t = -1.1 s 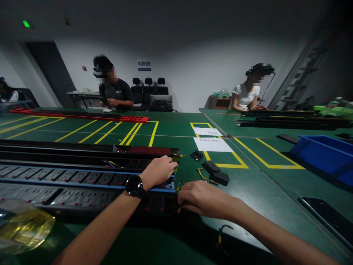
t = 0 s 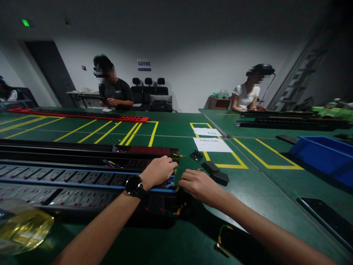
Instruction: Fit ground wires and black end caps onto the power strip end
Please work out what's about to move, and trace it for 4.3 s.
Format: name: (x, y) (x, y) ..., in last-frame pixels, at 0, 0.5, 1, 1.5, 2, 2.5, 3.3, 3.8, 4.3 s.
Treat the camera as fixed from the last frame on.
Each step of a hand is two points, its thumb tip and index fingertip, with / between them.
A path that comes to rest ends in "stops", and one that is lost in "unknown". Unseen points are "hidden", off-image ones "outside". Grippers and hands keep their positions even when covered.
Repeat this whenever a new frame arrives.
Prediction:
right hand: (182, 184)/(183, 189) (181, 185)/(180, 188) (189, 160)/(185, 154) (189, 161)/(184, 158) (188, 162)/(184, 161) (187, 163)/(184, 164) (188, 162)/(185, 164) (196, 165)/(190, 164) (199, 200)/(194, 200)

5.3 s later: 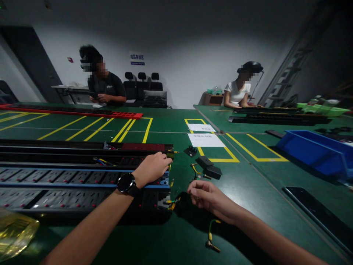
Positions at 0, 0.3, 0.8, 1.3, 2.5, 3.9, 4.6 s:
left hand: (167, 165)/(169, 164) (167, 165)/(169, 164) (167, 165)/(169, 164) (167, 165)/(169, 164) (191, 201)/(188, 200) (166, 195)/(166, 202) (172, 193)/(171, 199)
right hand: (189, 191)/(189, 194) (189, 192)/(189, 195) (190, 193)/(189, 195) (189, 192)/(188, 194) (189, 198)/(192, 195) (185, 205)/(177, 205) (184, 204)/(177, 204)

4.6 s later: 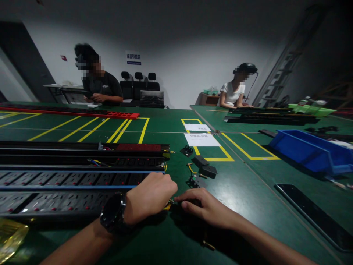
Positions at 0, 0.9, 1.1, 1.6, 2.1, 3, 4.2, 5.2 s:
left hand: (168, 193)/(167, 199) (168, 192)/(168, 198) (170, 191)/(168, 197) (173, 200)/(174, 199) (172, 197)/(170, 198) (171, 201)/(168, 203) stops

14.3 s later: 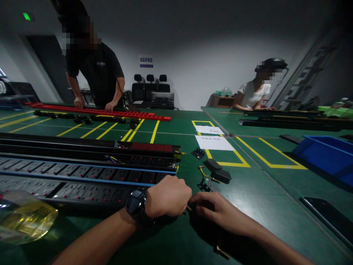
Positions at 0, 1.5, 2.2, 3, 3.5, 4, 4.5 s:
black plastic end cap: (205, 186) (203, 196) (199, 197) (194, 213) (191, 216) hidden hidden
left hand: (184, 201)/(180, 203) (184, 200)/(177, 201) (184, 200)/(179, 200) (184, 200)/(179, 200) (194, 202)/(181, 204) (186, 206)/(182, 203) (187, 206)/(182, 207)
right hand: (198, 210)/(188, 208) (206, 201)/(206, 206) (203, 204)/(209, 194) (196, 209)/(194, 208) (192, 203)/(194, 205) (190, 202)/(193, 205) (189, 202)/(193, 205)

